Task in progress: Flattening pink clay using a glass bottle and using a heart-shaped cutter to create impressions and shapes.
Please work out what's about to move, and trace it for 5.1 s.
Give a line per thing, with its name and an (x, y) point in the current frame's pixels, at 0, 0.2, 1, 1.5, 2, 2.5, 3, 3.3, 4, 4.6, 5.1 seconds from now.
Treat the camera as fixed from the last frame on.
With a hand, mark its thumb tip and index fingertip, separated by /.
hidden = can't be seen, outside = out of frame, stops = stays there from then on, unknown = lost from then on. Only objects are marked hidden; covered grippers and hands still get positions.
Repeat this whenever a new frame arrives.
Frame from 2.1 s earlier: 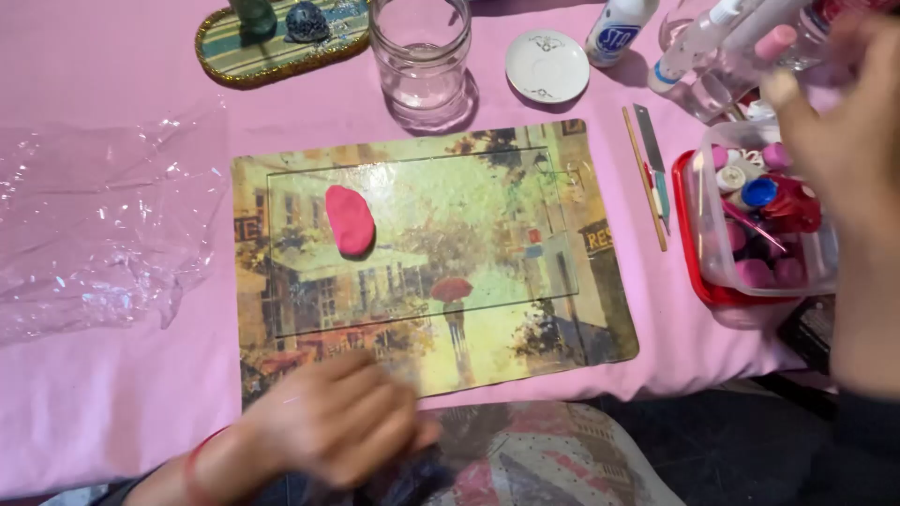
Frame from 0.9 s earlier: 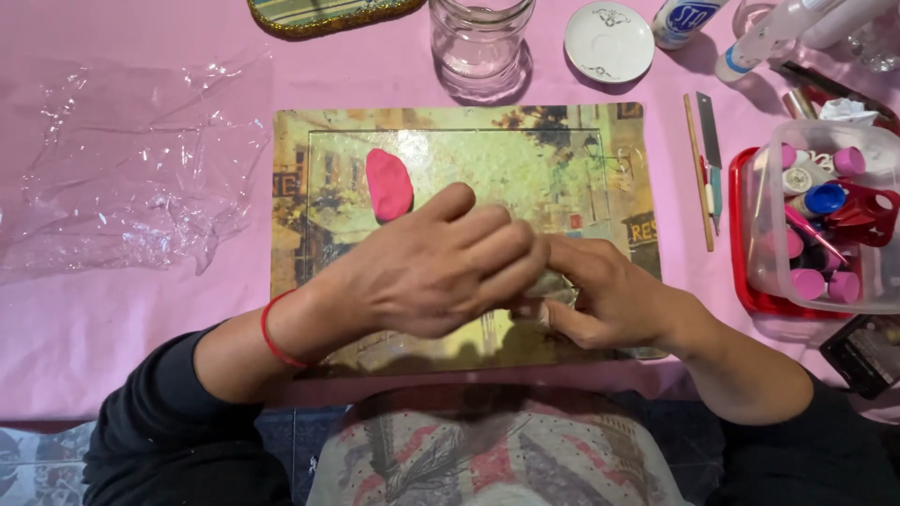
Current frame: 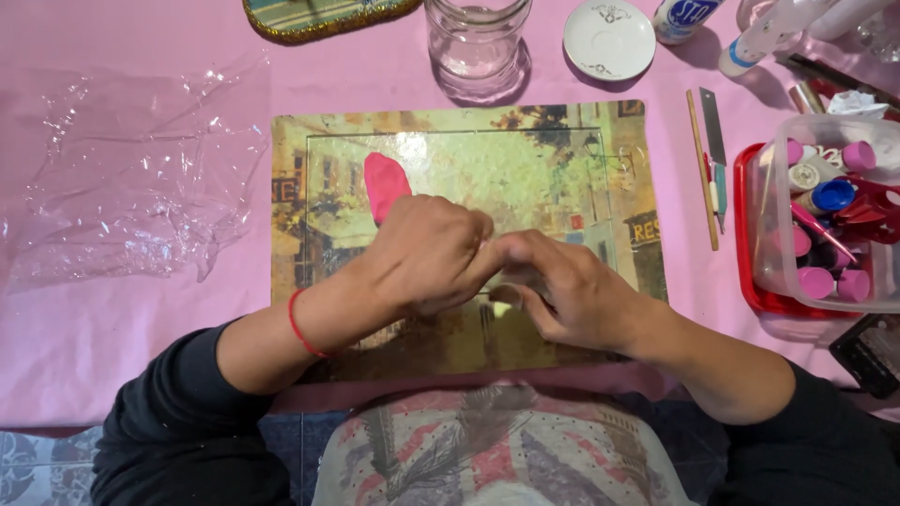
small clear plastic bottle: (517, 278) (531, 264) (524, 270) (530, 253) (528, 248) (534, 234) (533, 232) (524, 223) (513, 197) (529, 203) (540, 242)
pink bottle cap: (500, 253) (503, 253) (504, 243) (504, 237) (502, 234) (494, 215) (486, 205) (448, 173) (393, 238) (387, 232) (481, 235)
left hand: (520, 255)/(462, 245) (513, 278)/(498, 233) (505, 243)/(486, 227) (510, 257)/(488, 229) (513, 250)/(505, 220) (513, 233)/(511, 188) (499, 207)/(469, 199) (473, 184)/(447, 183) (414, 231)/(394, 242) (410, 225)/(393, 236) (496, 258)/(484, 193)
right hand: (500, 285)/(494, 254) (509, 276)/(505, 244) (491, 271)/(496, 241) (504, 266)/(506, 230) (504, 263)/(502, 216) (506, 254)/(514, 208) (507, 250)/(516, 205) (514, 233)/(519, 195) (530, 199)/(520, 179) (541, 218)/(525, 184) (517, 266)/(517, 218)

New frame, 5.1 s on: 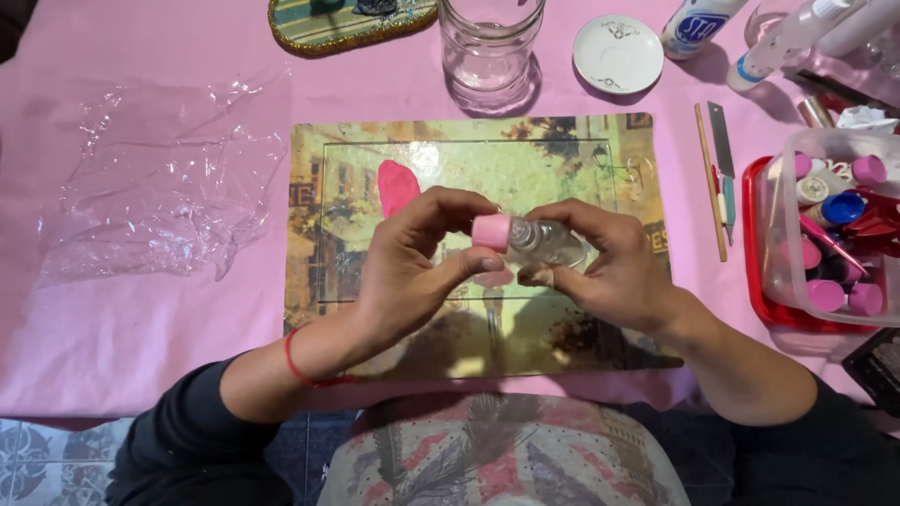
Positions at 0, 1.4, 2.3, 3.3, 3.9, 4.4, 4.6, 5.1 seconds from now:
small clear plastic bottle: (548, 245) (553, 271) (775, 112) (758, 108) stops
pink bottle cap: (491, 233) (525, 255) (833, 63) (816, 74) stops
left hand: (505, 258)/(495, 195) (527, 320)/(531, 150) (450, 263)/(450, 243) (522, 367)/(499, 319) (522, 378)/(502, 310) (518, 374)/(503, 311) (518, 385)/(512, 337) (522, 400)/(513, 364)
right hand: (525, 269)/(526, 221) (538, 299)/(526, 254) (779, 100)/(822, 86) (475, 315)/(455, 232) (493, 259)/(478, 175) (533, 267)/(496, 189) (545, 318)/(503, 249) (506, 260)/(481, 186)

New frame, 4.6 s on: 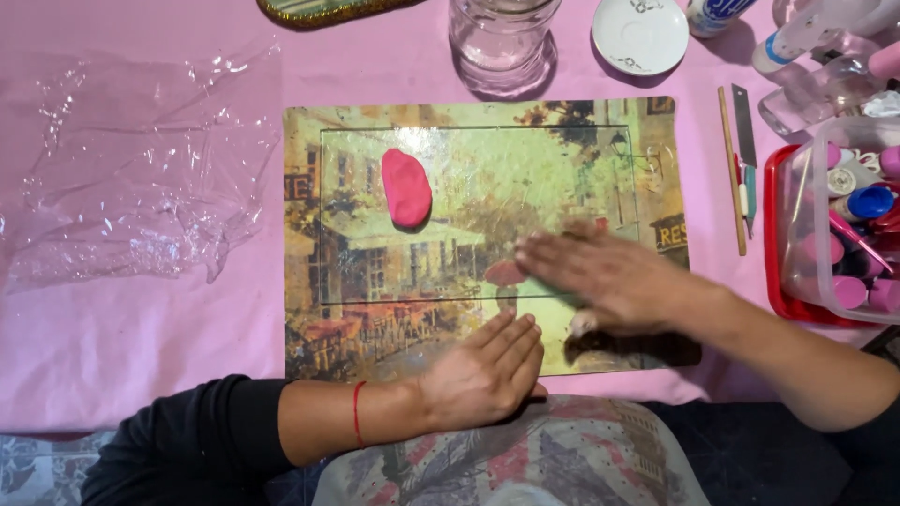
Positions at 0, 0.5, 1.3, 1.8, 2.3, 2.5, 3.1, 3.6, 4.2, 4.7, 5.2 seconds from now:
pink clay: (406, 188) (406, 188) (405, 169) (349, 121) (369, 139) (389, 144) (418, 162) (395, 153) (404, 158) (401, 154) (422, 158)
left hand: (541, 390)/(534, 339) (549, 408)/(538, 370) (430, 196)/(393, 192) (331, 115)/(349, 162) (344, 129)/(364, 167) (369, 139)/(385, 170) (405, 164)/(413, 184) (379, 152)/(392, 172) (387, 157)/(403, 174) (383, 157)/(397, 171) (418, 174)/(422, 161)
right hand: (572, 321)/(525, 246) (525, 256)/(500, 176) (511, 363)/(459, 264) (428, 268)/(418, 191) (498, 306)/(493, 196) (545, 369)/(522, 252) (468, 335)/(438, 241) (458, 314)/(440, 224) (457, 249)/(476, 168) (487, 263)/(502, 191) (437, 370)/(410, 284)

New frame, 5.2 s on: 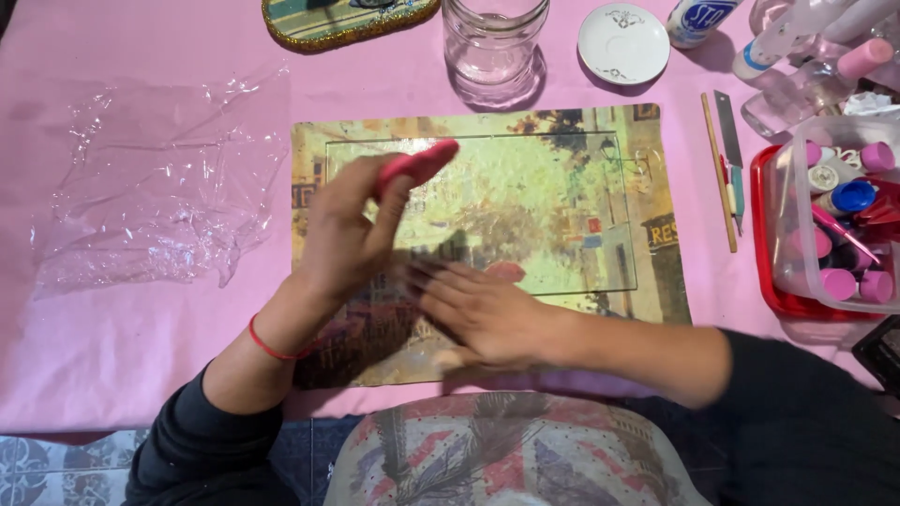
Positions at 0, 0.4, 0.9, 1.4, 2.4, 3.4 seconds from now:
pink clay: (418, 166) (522, 227) (498, 203) (500, 212) (514, 225) (503, 244)
left hand: (413, 179)/(417, 168) (496, 248)/(512, 222) (468, 231)/(464, 224) (458, 215)/(459, 220) (483, 279)/(481, 248) (472, 263)/(498, 187)
right hand: (436, 365)/(409, 285) (563, 256)/(557, 205) (504, 276)/(492, 244) (519, 279)/(487, 220) (556, 292)/(513, 240) (456, 262)/(436, 217)

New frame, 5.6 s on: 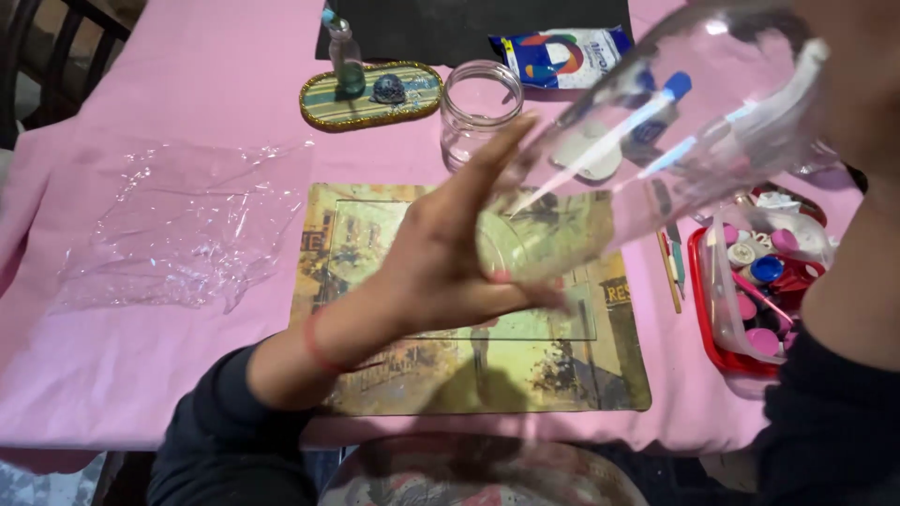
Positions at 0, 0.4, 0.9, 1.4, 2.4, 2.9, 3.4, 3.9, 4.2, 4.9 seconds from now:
large glass bottle with red lid: (668, 134) (541, 228) (534, 216) (554, 310) (488, 290) (483, 290) (485, 280) (483, 274) (483, 247) (480, 290)
left hand: (574, 309)/(530, 122) (458, 357)/(531, 293) (491, 408)/(517, 294) (435, 399)/(572, 418) (414, 330)/(430, 255) (476, 287)/(439, 235) (470, 264)/(438, 208) (472, 256)/(436, 207) (470, 219)/(430, 182) (465, 288)/(421, 216)
right hand: (834, 121)/(839, 39) (544, 246)/(552, 164) (609, 288)/(534, 218) (623, 357)/(501, 248) (517, 325)/(507, 245) (510, 266)/(515, 240) (498, 267)/(515, 217) (495, 253)/(512, 206) (486, 222)/(507, 185) (487, 277)/(508, 212)

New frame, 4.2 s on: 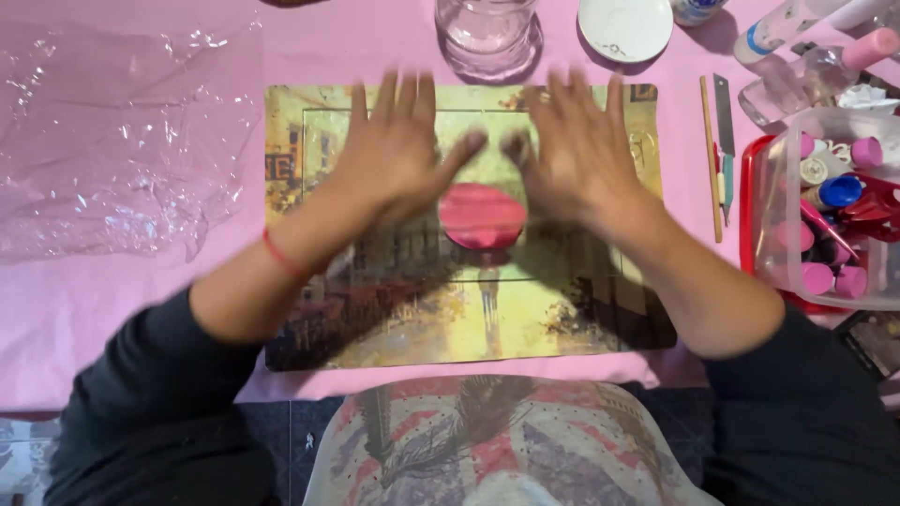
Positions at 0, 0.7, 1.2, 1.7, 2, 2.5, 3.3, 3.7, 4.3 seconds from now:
pink clay: (481, 215) (481, 215) (481, 215) (481, 215) (481, 215) (481, 215) (506, 211) (481, 212) (481, 212)
large glass bottle with red lid: (495, 171) (492, 232) (490, 208) (485, 158) (496, 230) (539, 217) (649, 163) (573, 192) (505, 225)
left hand: (481, 137)/(424, 79) (474, 230)/(414, 132) (479, 183)/(419, 100) (466, 117)/(411, 56) (477, 245)/(424, 137) (431, 133)/(428, 149) (487, 176)/(477, 176) (411, 206)/(410, 189) (456, 196)/(431, 140)
right hand: (502, 143)/(528, 83) (503, 220)/(530, 124) (499, 185)/(528, 106) (495, 116)/(524, 45) (483, 242)/(521, 141) (553, 242)/(587, 171) (642, 221)/(738, 129) (578, 228)/(642, 144) (518, 259)/(533, 148)

